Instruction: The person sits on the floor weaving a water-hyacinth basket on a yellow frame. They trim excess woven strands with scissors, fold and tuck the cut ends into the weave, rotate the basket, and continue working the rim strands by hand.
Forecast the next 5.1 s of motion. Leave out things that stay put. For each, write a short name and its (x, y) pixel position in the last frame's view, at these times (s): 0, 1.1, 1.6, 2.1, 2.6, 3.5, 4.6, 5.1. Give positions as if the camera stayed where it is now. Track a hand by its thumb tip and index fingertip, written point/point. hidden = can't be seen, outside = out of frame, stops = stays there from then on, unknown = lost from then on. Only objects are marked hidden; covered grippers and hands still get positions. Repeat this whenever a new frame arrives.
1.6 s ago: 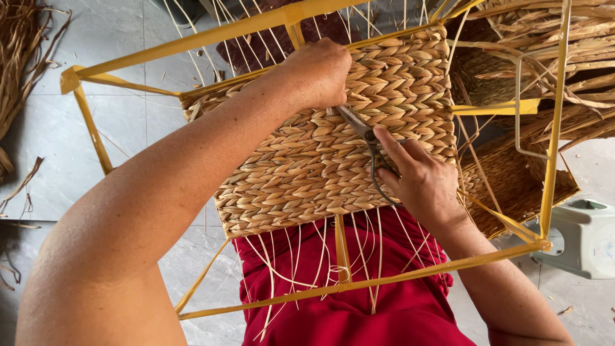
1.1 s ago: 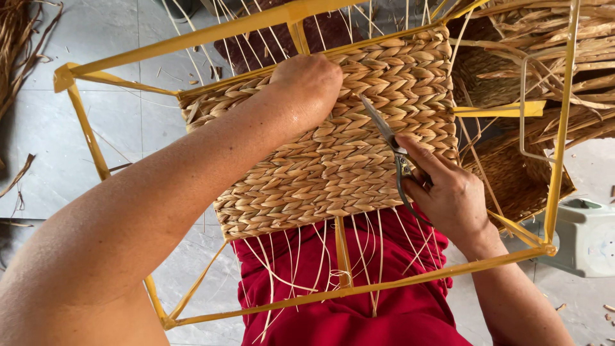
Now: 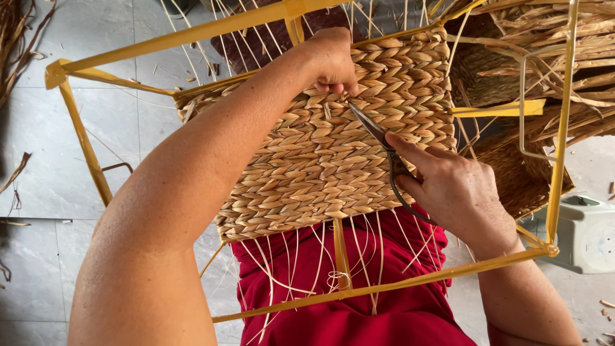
woven basket on yellow frame: (327, 144) (327, 146) (327, 144) (328, 145) (329, 142) (334, 139) (342, 135) (343, 132)
metal scissors: (388, 146) (391, 142) (389, 138) (398, 158) (404, 148) (374, 138) (360, 137) (406, 135)
left hand: (353, 91)/(341, 74) (354, 92)/(350, 44) (352, 87)/(348, 43) (350, 88)/(348, 47) (333, 85)/(328, 82) (323, 111)/(318, 103) (330, 106)/(314, 92) (252, 101)/(248, 90)
right hand: (396, 182)/(391, 133) (398, 178)/(395, 129) (398, 170)/(391, 127) (399, 190)/(402, 143) (404, 180)/(412, 135) (385, 177)/(376, 129) (373, 172)/(364, 128) (405, 162)/(410, 121)

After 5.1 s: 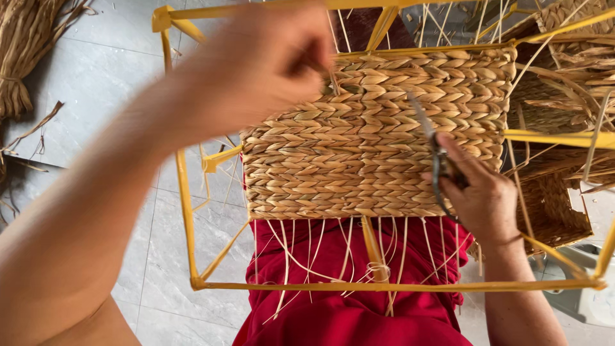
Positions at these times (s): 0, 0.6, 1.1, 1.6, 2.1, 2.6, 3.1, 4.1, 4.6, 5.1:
metal scissors: (437, 151) (376, 121) (363, 117) (355, 116) (369, 137) (360, 132) (378, 118) (339, 99) (349, 102) (354, 102)
left hand: (307, 86)/(306, 75) (233, 122)/(237, 115) (292, 78)/(281, 78) (282, 63)/(277, 63) (303, 108)/(302, 96) (310, 104)/(304, 98) (259, 97)/(269, 92) (281, 71)/(272, 67) (255, 77)/(249, 70) (227, 74)/(223, 73)
right hand: (430, 178)/(444, 138) (385, 151)/(388, 111) (376, 156)/(371, 109) (367, 148)/(361, 106) (378, 172)/(376, 129) (376, 168)/(361, 124) (383, 155)/(384, 109) (357, 131)/(339, 86) (354, 125)/(349, 86) (360, 131)/(356, 88)

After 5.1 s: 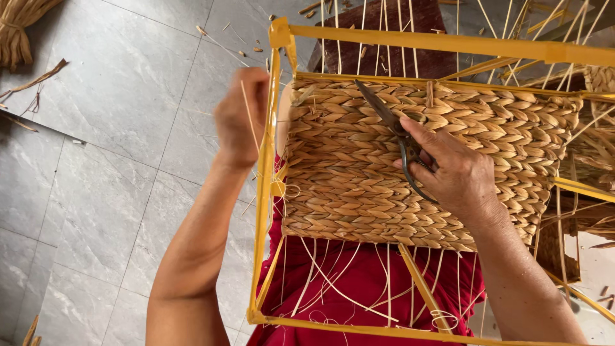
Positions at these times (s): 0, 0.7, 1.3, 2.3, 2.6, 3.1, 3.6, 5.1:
woven basket on yellow frame: (423, 165) (423, 159) (423, 157) (422, 157) (421, 158) (413, 167) (402, 171) (409, 173)
metal scissors: (400, 132) (350, 136) (385, 144) (370, 145) (360, 139) (381, 164) (404, 170) (517, 202)
left hand: (273, 82)/(269, 80) (288, 99)/(285, 96) (313, 105)/(308, 93) (300, 111)/(296, 110) (292, 97)/(288, 97) (303, 108)/(285, 104) (288, 114)/(264, 103) (258, 146)/(250, 132)
right hand: (400, 161)/(407, 118) (364, 169)/(353, 124) (396, 178)/(393, 137) (383, 182)/(379, 139) (379, 177)/(367, 137) (378, 194)/(388, 156) (391, 207)/(410, 165) (484, 220)/(535, 203)

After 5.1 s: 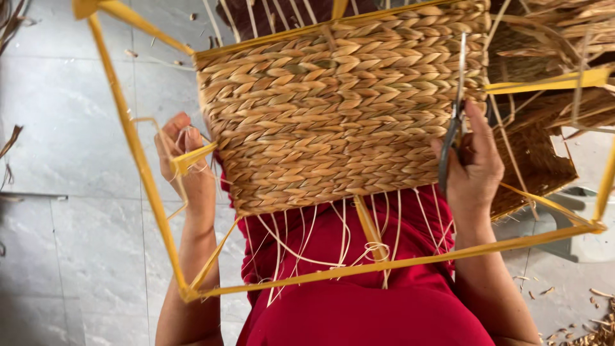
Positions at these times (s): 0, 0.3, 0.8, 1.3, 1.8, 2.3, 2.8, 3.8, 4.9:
woven basket on yellow frame: (346, 115) (348, 111) (352, 108) (351, 111) (360, 107) (360, 103) (359, 103) (356, 105) (339, 111)
metal scissors: (457, 111) (467, 105) (504, 109) (467, 124) (405, 168) (366, 181) (349, 173) (371, 155) (470, 114)
left hand: (195, 134)/(186, 123) (217, 199)/(230, 203) (314, 163)/(311, 113) (278, 168)/(281, 154) (297, 201)/(295, 187) (289, 190)/(283, 186) (283, 187)/(277, 183) (267, 181)/(262, 180) (343, 124)/(324, 50)
right hand: (433, 139)/(473, 106) (440, 136)/(478, 106) (484, 132)/(507, 111) (443, 150)/(472, 121) (420, 190)/(408, 155) (396, 206)/(365, 171) (379, 190)/(344, 161) (389, 172)/(372, 145) (452, 141)/(477, 105)

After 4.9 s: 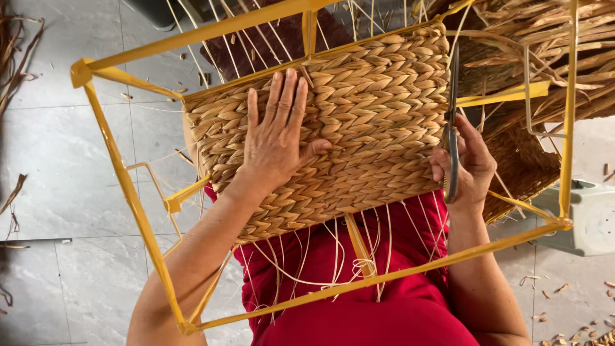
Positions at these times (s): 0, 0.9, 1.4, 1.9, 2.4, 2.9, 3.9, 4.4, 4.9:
woven basket on yellow frame: (327, 135) (318, 109) (248, 67) (205, 84) (263, 0) outside outside outside (330, 85)
metal scissors: (452, 125) (505, 186) (516, 174) (365, 100) (446, 7) outside outside outside (303, 140)
small dark wooden stool: (274, 40) (274, 40) (274, 40) (274, 40) (274, 40) (274, 40) (273, 55) (307, 100) (310, 103)
left hand: (331, 146)/(306, 81) (121, 133)/(146, 99) outside unknown
right hand: (437, 152)/(457, 117) (490, 199)/(508, 161) (498, 192)/(490, 153) (356, 103)/(347, 92) (398, 27)/(403, 5) outside outside outside (311, 140)/(282, 133)

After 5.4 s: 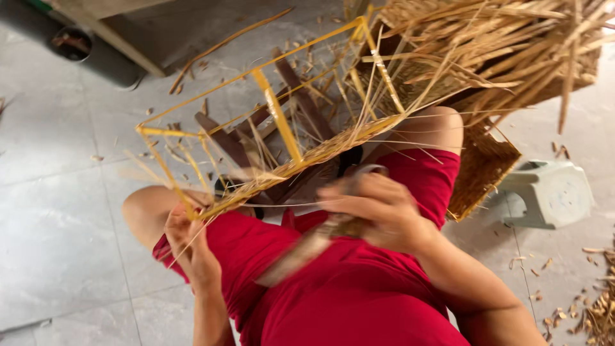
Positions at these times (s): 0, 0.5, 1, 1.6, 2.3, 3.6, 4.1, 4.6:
woven basket on yellow frame: (283, 135) (281, 133) (260, 113) (171, 64) (265, 15) (301, 141) (296, 139) (295, 141)
metal scissors: (332, 229) (516, 53) (479, 29) (479, 29) (479, 29) hidden hidden hidden
small dark wooden stool: (274, 139) (274, 139) (274, 139) (274, 139) (286, 152) (252, 131) stops
left hand: (199, 222)/(185, 211) (184, 211)/(205, 201) (124, 196)/(139, 199) (73, 231)/(83, 185) (255, 175)/(263, 163) (224, 189)/(222, 186) (205, 174)/(201, 165) (149, 142)/(139, 118)
right hand: (346, 215)/(336, 199) (506, 71)/(530, 47) (579, 66)/(596, 57) (314, 102)/(296, 82) (318, 65)/(332, 48) (342, 216)/(338, 199) (229, 203)/(219, 190) (237, 196)/(227, 172)

